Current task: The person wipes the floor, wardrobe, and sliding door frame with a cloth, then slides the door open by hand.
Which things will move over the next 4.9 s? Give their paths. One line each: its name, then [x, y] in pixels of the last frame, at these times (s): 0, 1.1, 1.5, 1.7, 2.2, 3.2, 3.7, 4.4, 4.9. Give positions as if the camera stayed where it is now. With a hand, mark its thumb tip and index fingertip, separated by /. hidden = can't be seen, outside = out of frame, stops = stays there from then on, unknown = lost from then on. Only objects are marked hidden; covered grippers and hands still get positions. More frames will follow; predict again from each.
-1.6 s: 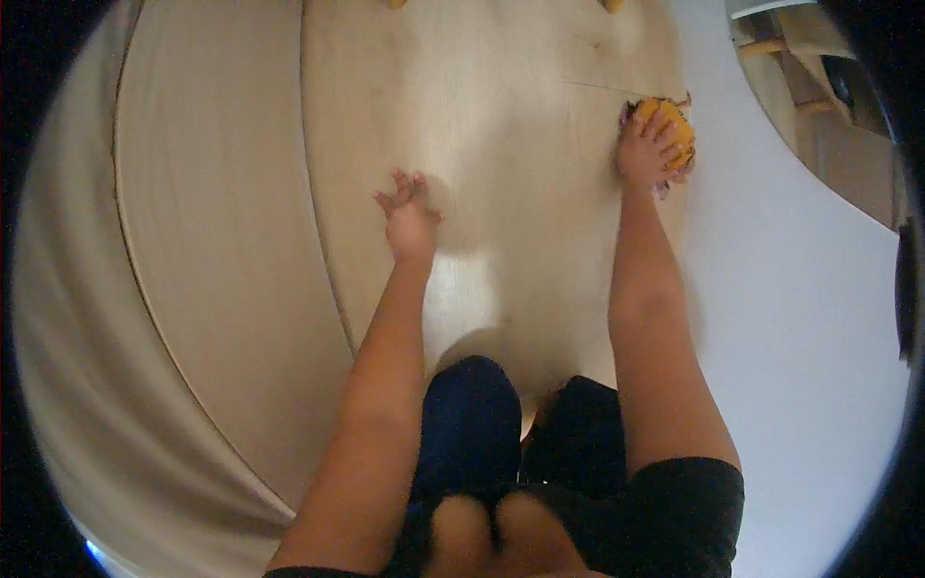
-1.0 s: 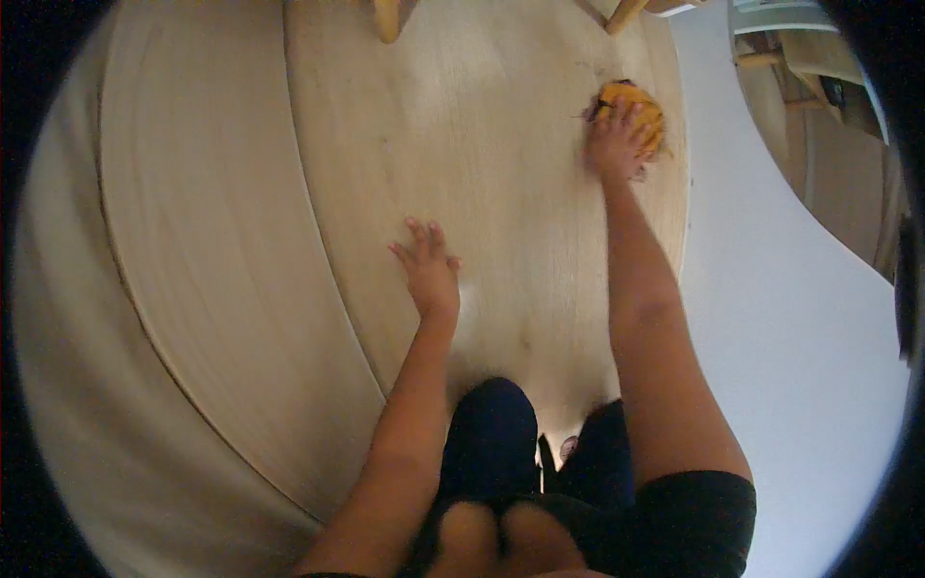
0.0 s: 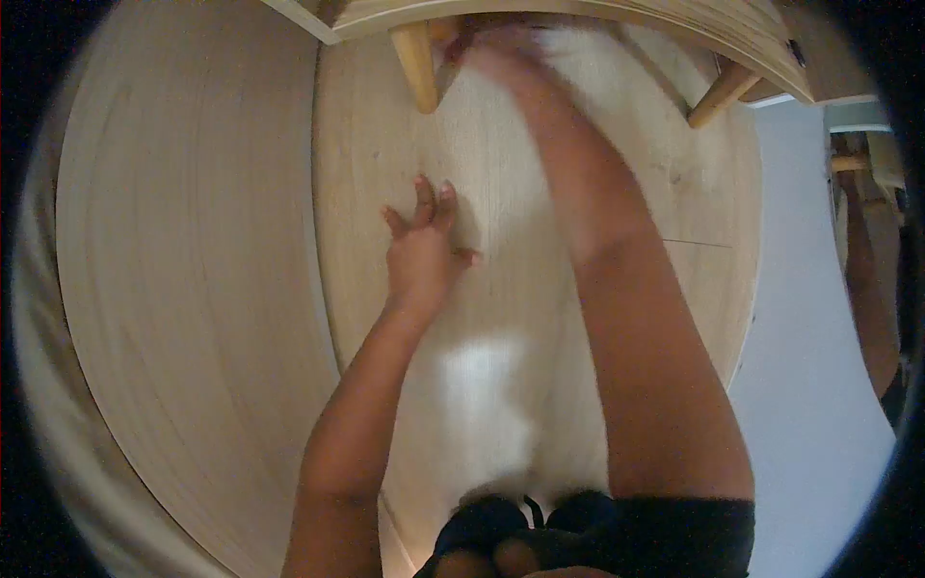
orange and patterned cloth: [484, 32] [723, 162] [718, 171] [621, 279] [438, 234] [406, 15] [387, 66] [393, 68] [361, 15]
left hand: [464, 254]/[446, 185] [394, 287]/[373, 210] [411, 305]/[389, 228] [426, 316]/[405, 251] [398, 304]/[333, 249] [443, 303]/[379, 247] [433, 306]/[369, 249] [434, 302]/[374, 245] outside
right hand: [447, 46]/[450, 15] [715, 175]/[730, 142] [705, 192]/[717, 158] [595, 329]/[607, 292] [412, 290]/[388, 252] [343, 21]/outside [332, 96]/[321, 57] [528, 253]/[522, 162] unknown

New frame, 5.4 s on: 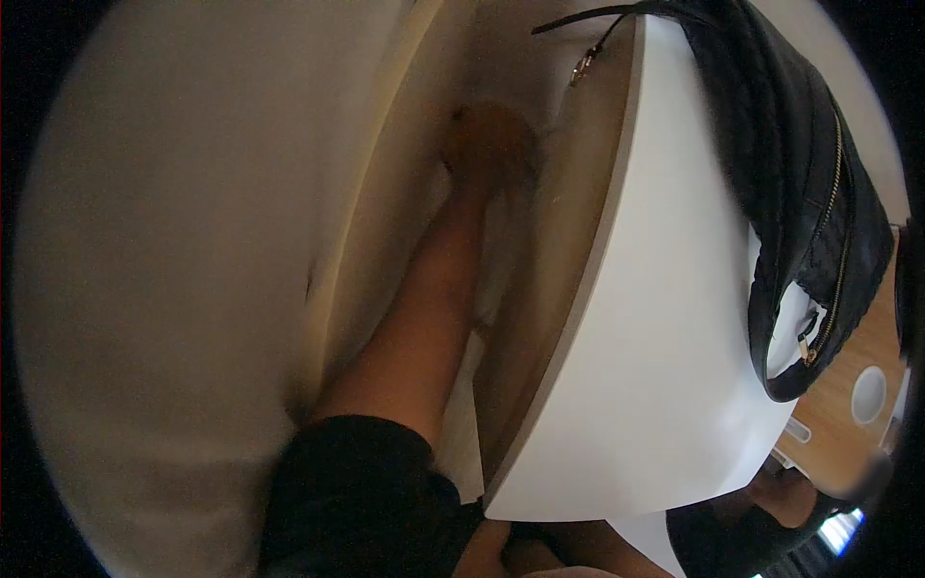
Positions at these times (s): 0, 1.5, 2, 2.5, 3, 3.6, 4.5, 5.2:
orange and patterned cloth: [490, 142] [469, 223] [465, 342] [510, 351] [450, 263] hidden hidden hidden
left hand: [517, 129]/[516, 105] [483, 250]/[479, 220] [481, 383]/[482, 358] [507, 404]/[516, 380] [461, 330]/[475, 301] [552, 291]/[578, 263] [585, 245]/[611, 213] [575, 320]/[601, 291]

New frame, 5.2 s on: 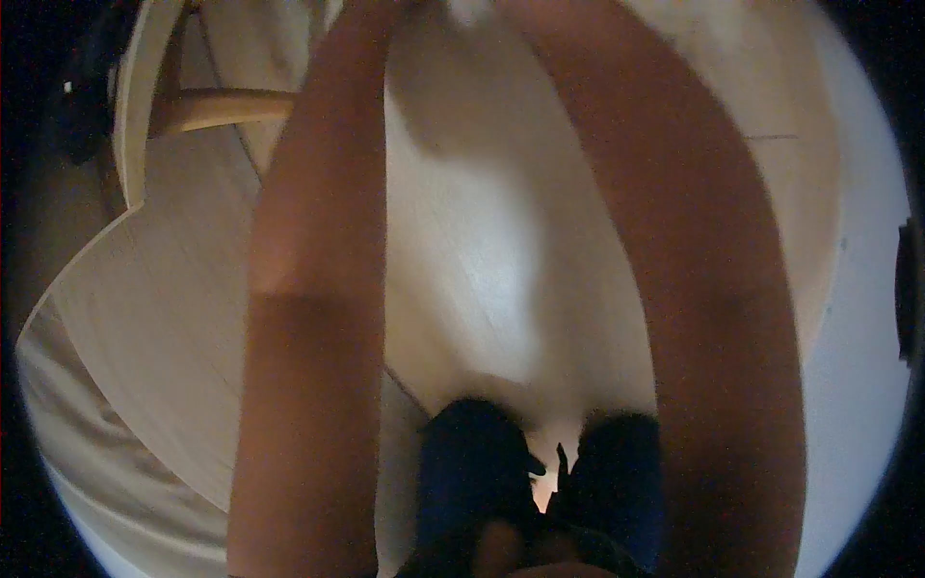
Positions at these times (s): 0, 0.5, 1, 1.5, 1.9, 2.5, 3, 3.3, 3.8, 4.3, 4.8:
orange and patterned cloth: hidden [738, 104] [690, 78] [512, 339] [703, 476] [698, 286] [597, 261] [505, 363] [635, 342] [645, 339] [616, 323]
left hand: outside [741, 171]/[755, 117] [461, 312]/[417, 272] [606, 371]/[570, 339] [414, 427]/[347, 395] [488, 314]/[434, 293] [542, 370]/[503, 360] [552, 369]/[514, 363] [527, 368]/[489, 361] [516, 359]/[481, 352] [538, 382]/[516, 365]
right hand: outside [743, 159]/[761, 132] [660, 92]/[680, 44] [504, 371]/[477, 347] [663, 466]/[720, 454] [679, 286]/[711, 266] [572, 267]/[579, 256] [505, 372]/[492, 363] [618, 342]/[628, 334] [633, 341]/[647, 334] [598, 328]/[609, 315]

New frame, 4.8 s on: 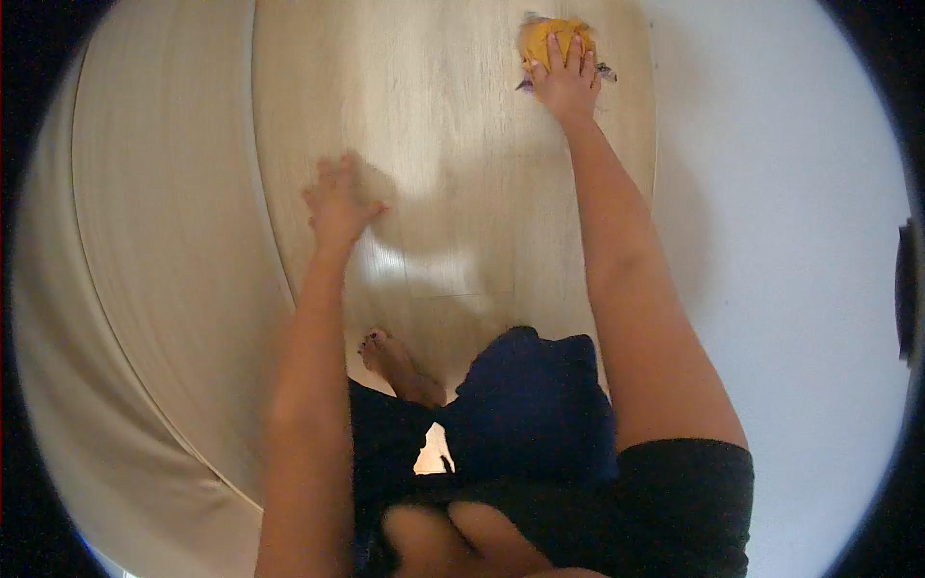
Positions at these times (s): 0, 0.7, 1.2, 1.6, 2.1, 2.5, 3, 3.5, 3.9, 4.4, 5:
orange and patterned cloth: [559, 52] [540, 13] outside [321, 40] [307, 147] [457, 116] [602, 160] [612, 226] [404, 258] [687, 180] [468, 33]
left hand: [381, 209]/[341, 155] [405, 190]/[355, 122] [377, 205]/[321, 163] [365, 229]/[302, 184] [340, 261]/[283, 218] [340, 260]/[278, 213] [341, 262]/[277, 213] [379, 272]/[297, 214] unknown
right hand: [524, 66]/[545, 38] [507, 28]/outside outside [296, 82]/[293, 42] [292, 185]/[284, 144] [408, 156]/[428, 115] [554, 166]/[588, 140] [586, 270]/[622, 233] [390, 309]/[385, 269] [674, 165]/[709, 163] [409, 66]/[427, 20]

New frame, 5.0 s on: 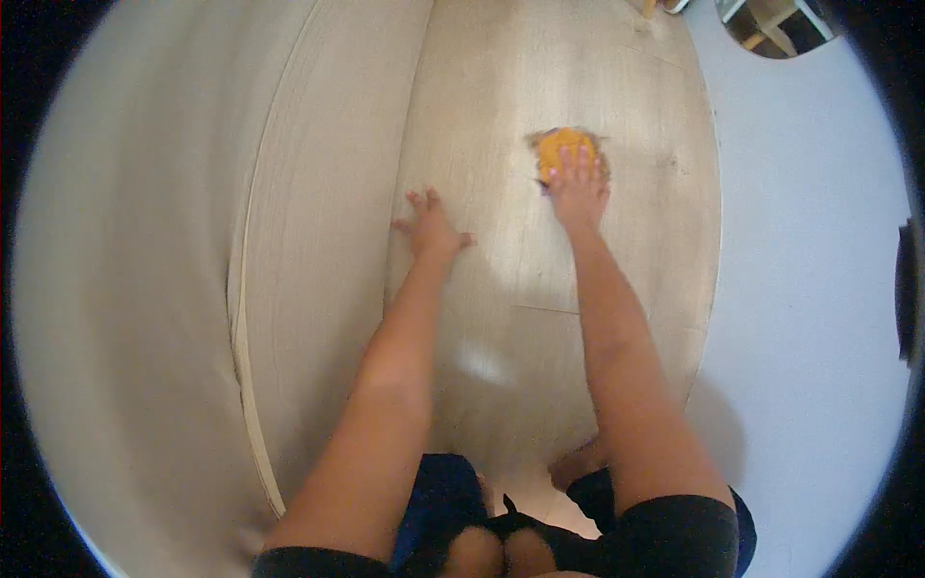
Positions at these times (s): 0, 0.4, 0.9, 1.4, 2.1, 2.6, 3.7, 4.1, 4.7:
orange and patterned cloth: [569, 160] [446, 207] [451, 264] [675, 274] [555, 304] [693, 315] [705, 353] [695, 337] [672, 330]
left hand: [465, 243]/[424, 194] [454, 269]/[434, 233] [430, 220]/[430, 191] [435, 301]/[445, 244] [444, 286]/[453, 229] [450, 306]/[458, 254] [571, 417]/[577, 374] [540, 433]/[534, 393] [527, 431]/[534, 396]
right hand: [540, 174]/[553, 149] [448, 232]/[438, 210] [432, 287]/[431, 259] [655, 269]/[676, 252] [548, 322]/[564, 291] [682, 328]/[699, 310] [744, 346]/[736, 331] [666, 341]/[679, 314] [643, 343]/[654, 318]

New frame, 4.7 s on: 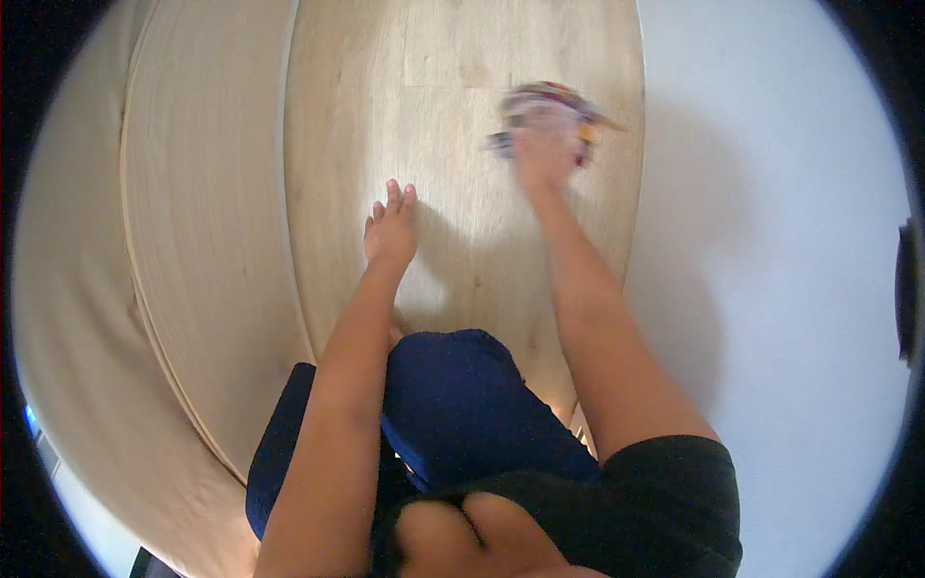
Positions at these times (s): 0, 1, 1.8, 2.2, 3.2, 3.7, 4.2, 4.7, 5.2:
orange and patterned cloth: [549, 123] [473, 162] [339, 112] [272, 225] [256, 247] [253, 256] [255, 223] [258, 232] [264, 229]
left hand: [400, 222]/[407, 188] [320, 209]/[336, 183] [353, 281]/[321, 247] [336, 284]/[301, 257] [333, 266]/[321, 255] [268, 319]/[253, 286] [262, 320]/[239, 285] [272, 319]/[245, 285] unknown
right hand: [519, 135]/[530, 114] [453, 179]/[464, 148] [321, 138]/[317, 112] [280, 240]/[280, 225] [252, 248]/[252, 230] [247, 254]/[244, 238] [243, 215]/[249, 201] [237, 228]/[252, 210] [243, 229]/[257, 208]

